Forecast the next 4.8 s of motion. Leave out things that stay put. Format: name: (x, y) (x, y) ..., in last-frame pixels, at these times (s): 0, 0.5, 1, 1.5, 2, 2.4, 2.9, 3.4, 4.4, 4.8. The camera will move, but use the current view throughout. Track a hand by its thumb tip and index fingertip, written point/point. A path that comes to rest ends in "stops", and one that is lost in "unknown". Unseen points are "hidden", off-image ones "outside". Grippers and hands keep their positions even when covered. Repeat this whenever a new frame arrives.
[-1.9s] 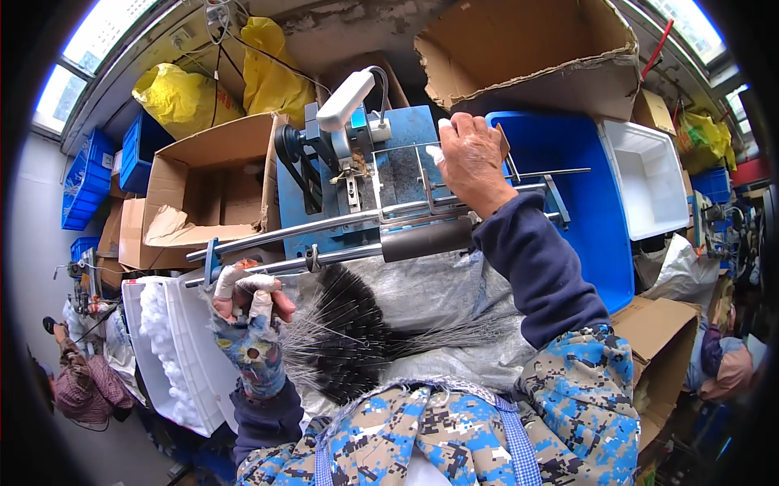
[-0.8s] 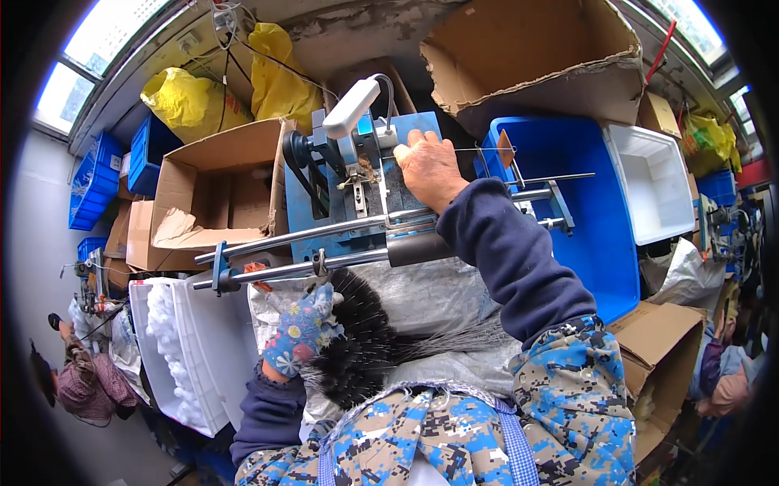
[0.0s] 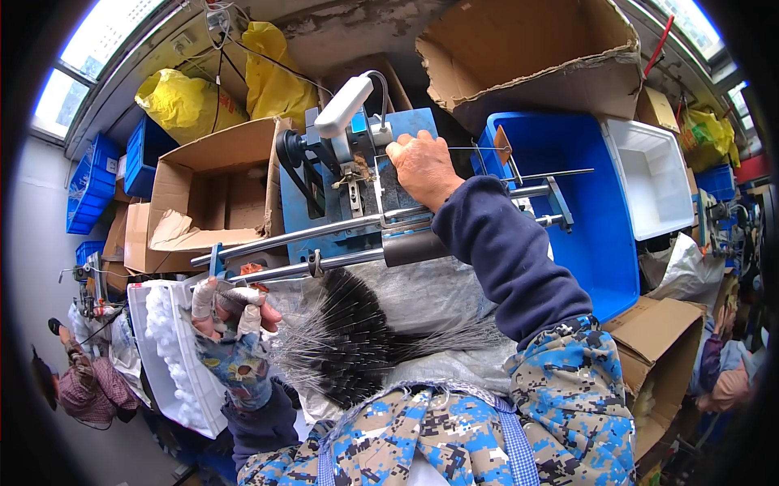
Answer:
sliding metal carriage with grey grip: (416, 237) (416, 237) (422, 237) (357, 248) (422, 236) (422, 236) (422, 236) (422, 236) (420, 234) (412, 237)
thin wire brush: (456, 148) (450, 145) (439, 147) (385, 154) (422, 149) hidden hidden hidden hidden hidden
thin wire brush: hidden (335, 331) (344, 341) (354, 343) (353, 336) (358, 321) (461, 143) (457, 146) (442, 145) (431, 148)
thin wire brush: hidden hidden hidden hidden hidden hidden hidden hidden (323, 341) (342, 335)
left hand: (253, 306)/(213, 272) (284, 303)/(246, 267) (291, 296)/(262, 266) (310, 298)/(281, 268) (284, 283)/(266, 258) (324, 308)/(304, 291) (342, 311)/(341, 273) (288, 303)/(273, 277) (276, 304)/(231, 271) (294, 300)/(250, 264)
right hand: (403, 161)/(397, 158) (397, 162)/(392, 159) (413, 192)/(424, 159) (350, 203)/(367, 160) (448, 153)/(445, 149) (375, 326)/(364, 294) (400, 161)/(398, 158) (396, 162)/(392, 159) (407, 176)/(413, 148) (401, 193)/(414, 156)

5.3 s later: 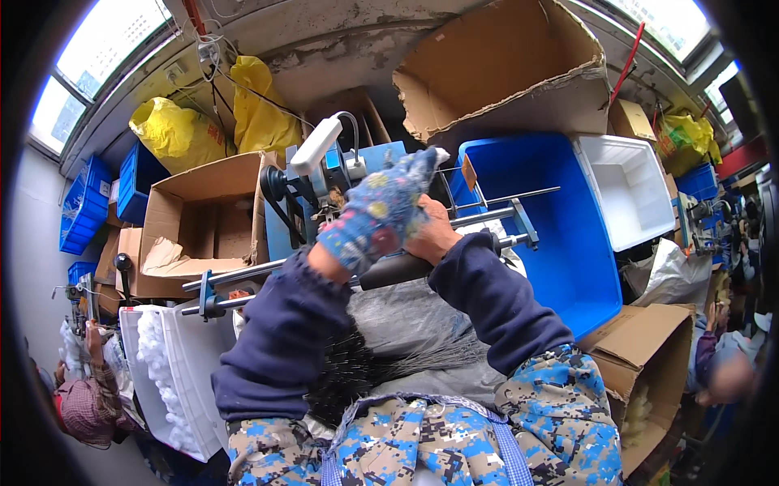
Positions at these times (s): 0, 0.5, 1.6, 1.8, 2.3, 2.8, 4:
sliding metal carriage with grey grip: (394, 261) hidden (390, 265) (391, 264) (391, 264) (391, 264) (370, 271)
thin wire brush: hidden hidden hidden (289, 324) (336, 341) (426, 178) (388, 184)
left hand: (404, 197)/(422, 153) (463, 179)/(475, 156) (231, 233)/(242, 195) (187, 291)/(170, 241) (318, 336)/(310, 315) (344, 321)/(344, 302) (235, 344)/(230, 328)

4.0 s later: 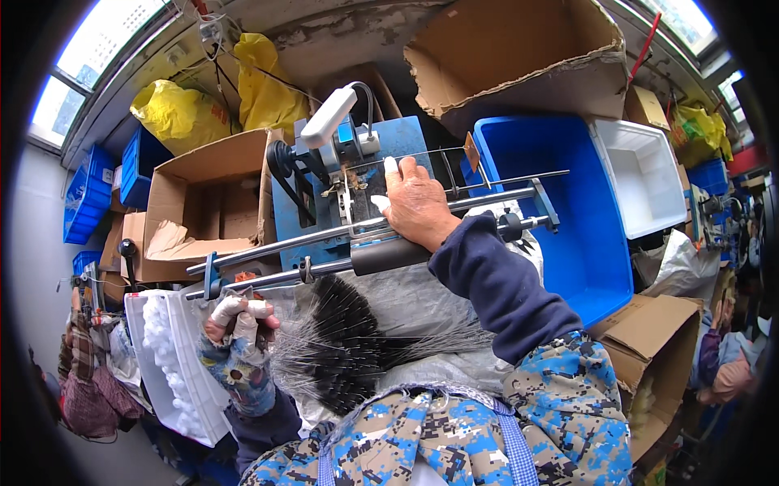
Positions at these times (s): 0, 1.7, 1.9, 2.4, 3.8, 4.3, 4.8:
sliding metal carriage with grey grip: (392, 244) (410, 238) stops
thin wire brush: (310, 339) (456, 153) (452, 152) (447, 148) (412, 155) hidden hidden
thin wire brush: hidden hidden hidden (316, 332) (339, 338) (358, 290) (453, 152)
left hand: (246, 316)/(242, 299) (320, 317)/(326, 285) (312, 304)/(320, 277) (252, 310)/(194, 269) (268, 299)/(239, 269) (336, 320)/(326, 291) (326, 330)/(331, 305)
right hand: (378, 202)/(392, 164) (397, 167)/(398, 164) (398, 170)/(399, 166) (391, 168)/(392, 157) (440, 166)/(438, 163) (383, 286)/(371, 271) (396, 168)/(394, 165)

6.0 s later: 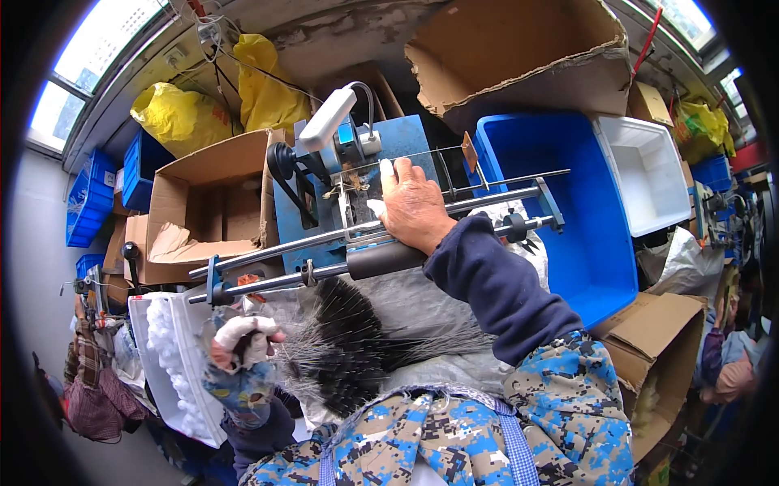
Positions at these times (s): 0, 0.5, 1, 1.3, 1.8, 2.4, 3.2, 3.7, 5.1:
sliding metal carriage with grey grip: (388, 248) (417, 243) (413, 243) (413, 243) (413, 243) (413, 243) (415, 243) (351, 254) (413, 242)
thin wire brush: (408, 156) (429, 153) hidden hidden hidden hidden hidden hidden hidden
thin wire brush: (314, 345) (306, 352) (286, 339) (346, 278) (457, 153) (452, 153) (432, 152) (377, 162) hidden
thin wire brush: hidden hidden hidden hidden hidden (326, 346) (344, 348) (349, 349) (325, 334)
left hand: (262, 335)/(247, 313) (227, 317)/(207, 289) (213, 308)/(209, 290) (303, 353)/(289, 310) (294, 355)/(298, 322) (283, 324)/(249, 288) (294, 312)/(261, 276) (300, 311)/(267, 275) (279, 268)/(266, 249)
right hand: (376, 206)/(389, 167) (411, 197)/(417, 164) (447, 287)/(436, 263) (382, 284)/(368, 269) (398, 169)/(396, 166) (394, 170)/(392, 167) (408, 201)/(416, 168) (343, 212)/(359, 171) (480, 238)/(480, 237)

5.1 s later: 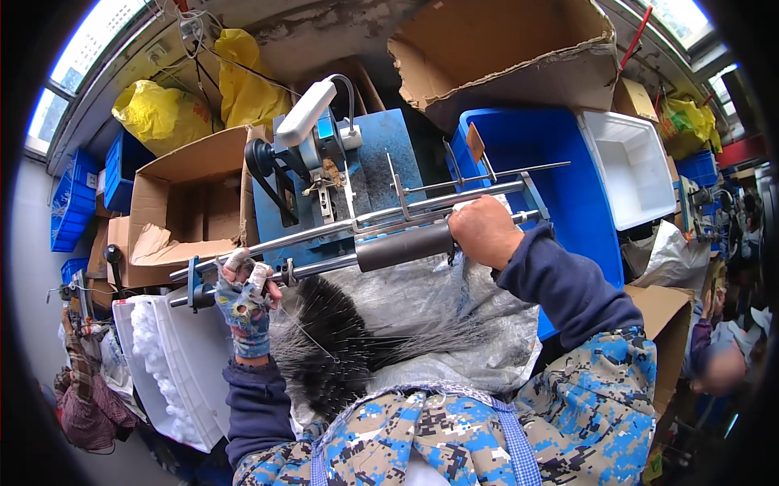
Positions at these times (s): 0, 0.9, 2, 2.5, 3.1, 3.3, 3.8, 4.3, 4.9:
sliding metal carriage with grey grip: (403, 237) (403, 237) (403, 237) (390, 239) (340, 252) (348, 250) (378, 242) stops
thin wire brush: (308, 334) (309, 317) (429, 149) (407, 148) (367, 156) (375, 154) (379, 164) hidden hidden
thin wire brush: hidden hidden hidden hidden (316, 351) (318, 356) (300, 341) (370, 233) (430, 148)
left hand: (260, 268)/(245, 248) (235, 269)/(225, 247) (306, 315)/(309, 290) (249, 336)/(201, 306) (267, 320)/(224, 285) (265, 320)/(227, 288) (221, 310)/(199, 277) (306, 345)/(300, 315) (306, 340)/(307, 313)
right hand: (464, 233)/(464, 232) (448, 246)/(445, 226) (368, 168)/(364, 163) (381, 183)/(386, 151) (333, 204)/(344, 175) (345, 206)/(355, 173) (423, 179)/(420, 177) (369, 236)/(357, 222) (370, 167)/(366, 162)

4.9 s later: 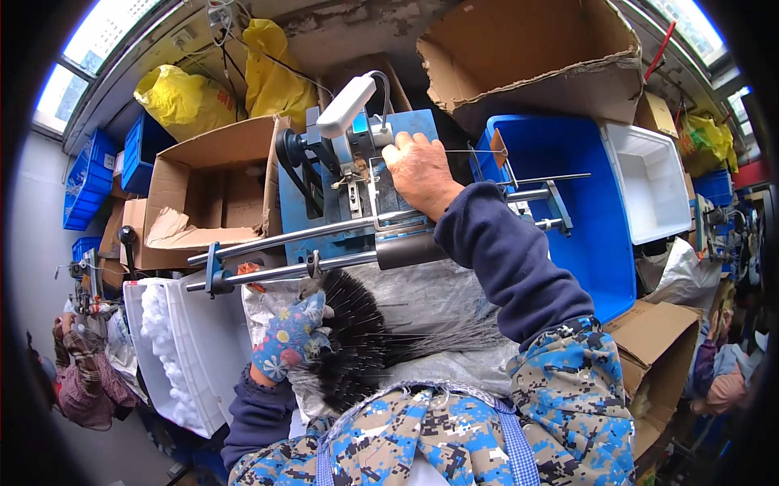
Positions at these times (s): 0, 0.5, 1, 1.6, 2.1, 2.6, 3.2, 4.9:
sliding metal carriage with grey grip: (413, 239) (415, 239) (393, 243) (415, 239) (415, 239) (415, 239) (415, 239) (352, 208)
thin wire brush: (459, 151) (438, 149) (417, 151) hidden hidden hidden hidden hidden
thin wire brush: hidden hidden (327, 343) (327, 342) (360, 316) (461, 151) (453, 145) (384, 157)
left hand: (323, 333)/(326, 306) (295, 318)/(269, 277) (274, 306)/(229, 264) (257, 290)/(244, 256) (329, 299)/(318, 283) (328, 337)/(328, 303) (323, 321)/(329, 291) (489, 138)/(485, 132)
right hand: (398, 164)/(394, 160) (403, 175)/(409, 148) (375, 199)/(394, 159) (432, 157)/(433, 145) (366, 319)/(356, 290) (398, 164)/(394, 160) (391, 162)/(383, 158) (392, 213)/(397, 188)

